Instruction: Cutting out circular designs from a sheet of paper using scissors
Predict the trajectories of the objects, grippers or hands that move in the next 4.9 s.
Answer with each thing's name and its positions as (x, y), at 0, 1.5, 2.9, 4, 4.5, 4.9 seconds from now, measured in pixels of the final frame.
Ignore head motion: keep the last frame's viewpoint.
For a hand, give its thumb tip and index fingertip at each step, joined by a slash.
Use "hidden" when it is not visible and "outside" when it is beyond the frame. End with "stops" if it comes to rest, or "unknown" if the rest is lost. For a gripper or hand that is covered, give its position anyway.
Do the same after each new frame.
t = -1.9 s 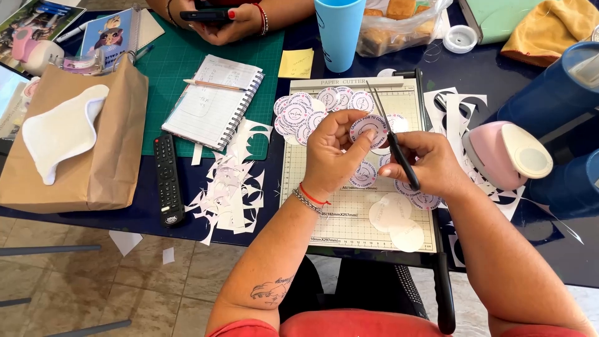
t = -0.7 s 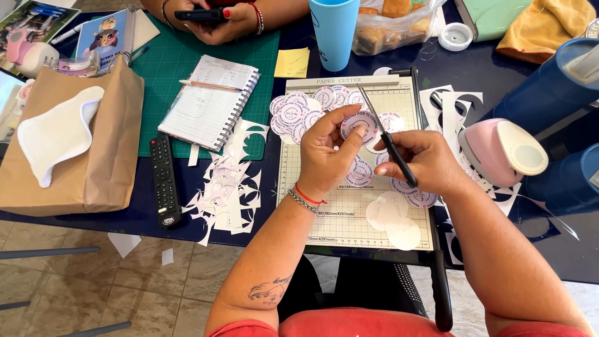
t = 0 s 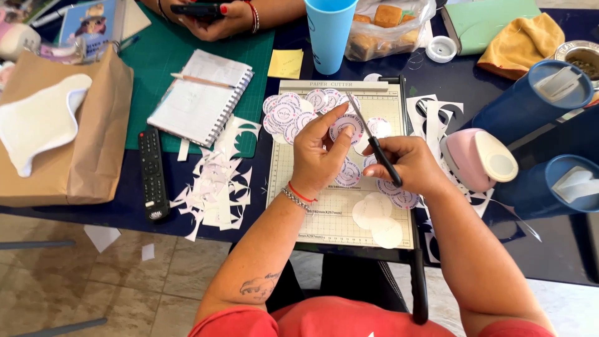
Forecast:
black-handled scissors: (373, 141) (402, 130) (390, 147) (361, 143) stops
round paper label with purple print: (345, 130) (358, 146) (366, 120) (334, 134) stops
left hand: (348, 130)/(346, 106) (360, 149)/(349, 129) (363, 129)/(362, 107) (339, 132)/(329, 118) stops
right hand: (364, 175)/(370, 155) (387, 162)/(383, 131) (371, 175)/(373, 149) (342, 174)/(351, 165) (344, 173)/(352, 155) (344, 175)/(351, 155)

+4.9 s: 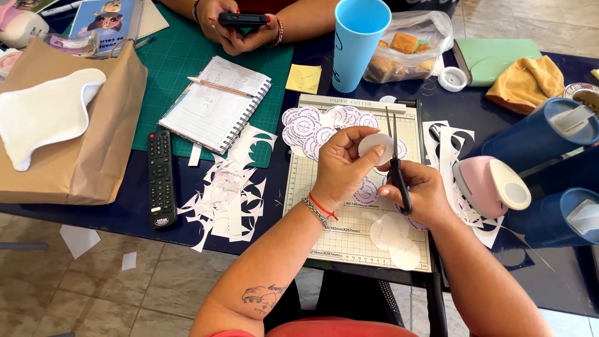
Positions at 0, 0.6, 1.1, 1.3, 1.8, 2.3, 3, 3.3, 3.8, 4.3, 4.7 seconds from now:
black-handled scissors: (395, 162) (393, 163) (391, 163) (391, 164) (390, 163) (391, 163) (390, 163) (389, 164) (433, 152) (440, 157) (425, 189)
round paper label with purple print: (376, 149) (374, 150) (372, 150) (372, 149) (370, 149) (369, 147) (366, 145) (365, 144) (361, 134) (327, 141) hidden
left hand: (383, 149)/(375, 133) (379, 148)/(374, 131) (378, 147)/(372, 130) (378, 147)/(372, 129) (376, 147)/(372, 127) (375, 147)/(370, 126) (371, 146)/(363, 125) (370, 145)/(362, 125) (361, 137)/(356, 121) (318, 150)/(328, 143) (417, 172)/(410, 139)
right hand: (378, 192)/(383, 172) (376, 192)/(381, 174) (376, 193)/(382, 175) (376, 194)/(381, 176) (375, 194)/(381, 177) (376, 195)/(382, 177) (376, 196)/(383, 180) (376, 196)/(383, 180) (399, 170)/(414, 141) (449, 173)/(409, 154) (471, 216)/(395, 214)

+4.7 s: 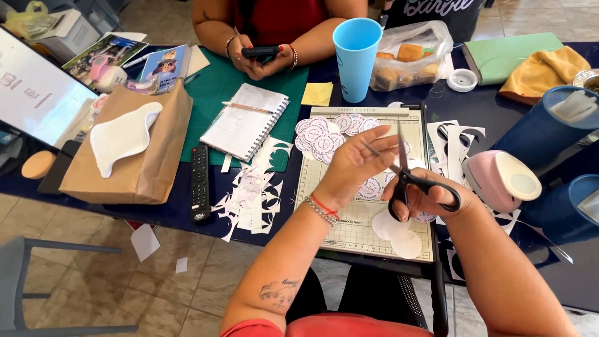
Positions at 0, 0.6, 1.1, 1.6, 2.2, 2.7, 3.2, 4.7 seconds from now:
black-handled scissors: (405, 174) (430, 158) (425, 149) (414, 144) (427, 141) (422, 144) (421, 146) (414, 141)
round paper label with purple print: hidden hidden (358, 176) (375, 174) (390, 166) (384, 168) (384, 168) hidden
left hand: (393, 158)/(391, 132) (347, 141)/(342, 135) (366, 167)/(362, 155) (376, 174)/(379, 160) (381, 165)/(378, 158) (369, 157)/(375, 163) (354, 155)/(364, 146) (351, 189)/(351, 164)
right hand: (442, 193)/(384, 199) (431, 190)/(384, 192) (423, 175)/(392, 165) (390, 174)/(395, 146) (398, 167)/(406, 148) (393, 171)/(400, 154) (392, 173)/(400, 155) (391, 168)/(395, 149)

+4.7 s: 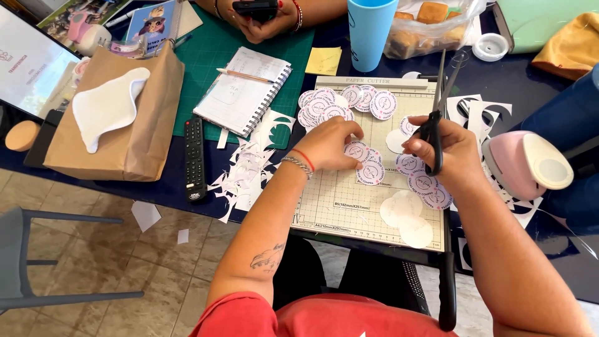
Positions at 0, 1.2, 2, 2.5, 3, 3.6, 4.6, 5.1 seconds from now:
black-handled scissors: (435, 116) (421, 127) (421, 127) (419, 128) (419, 128) (418, 128) stops
round paper label with purple print: (356, 153) (402, 114) (402, 115) (400, 115) (400, 114) (397, 114) (392, 112) (388, 111)
left hand: (359, 168)/(360, 140) (392, 115)/(384, 109) (392, 118)/(383, 112) (391, 117)/(383, 111) (390, 116)/(380, 111) (388, 115)/(380, 110) (382, 112)/(375, 105) (380, 111)/(375, 104)
right hand: (406, 146)/(412, 124) (395, 158)/(400, 147) (393, 156)/(403, 150) (391, 151)/(400, 144) (395, 158)/(402, 142) (395, 156)/(401, 138) (395, 160)/(402, 144) (395, 160)/(403, 145)

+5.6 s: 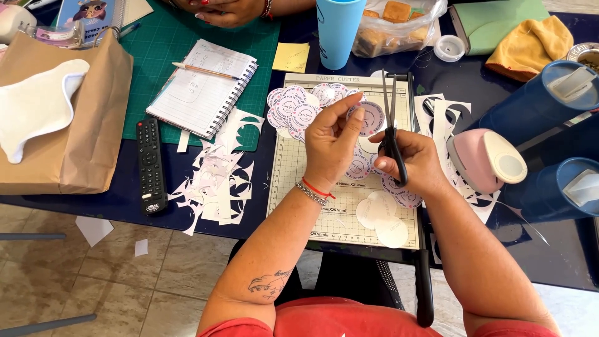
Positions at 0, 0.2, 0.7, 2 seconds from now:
black-handled scissors: (390, 131) (388, 132) (385, 135) (406, 193)
round paper label with purple print: (366, 118) (365, 122) (362, 124) (363, 186)
left hand: (359, 111)/(359, 96) (360, 113)/(361, 98) (361, 115)/(359, 98) (363, 180)/(368, 174)
right hand: (371, 164)/(373, 143) (369, 166)/(373, 143) (366, 168)/(371, 146) (404, 225)/(422, 190)

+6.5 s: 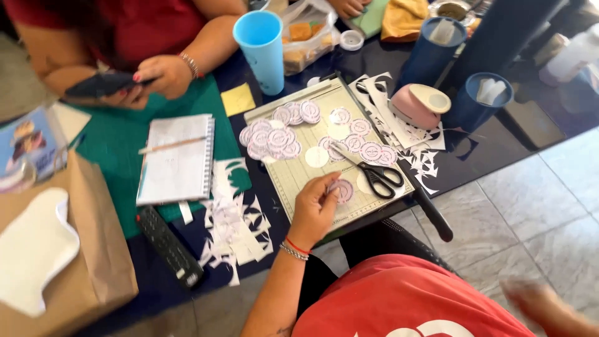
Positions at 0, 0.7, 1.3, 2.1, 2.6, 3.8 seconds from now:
black-handled scissors: (365, 168) (368, 167) (379, 105) (392, 68) (381, 81) (371, 94)
round paper label with purple print: (340, 192) (332, 178) (335, 98) (369, 93) (365, 84) (353, 89)
left hand: (337, 192)/(340, 175) (330, 182)/(325, 171) (333, 102)/(326, 100) (365, 92)/(365, 88) (365, 95)/(360, 83) (354, 94)/(340, 81)
right hand: (545, 251)/(547, 236) (388, 184)/(380, 164) (397, 121)/(384, 104) (375, 104)/(375, 86) (373, 117)/(369, 97) (369, 127)/(360, 112)

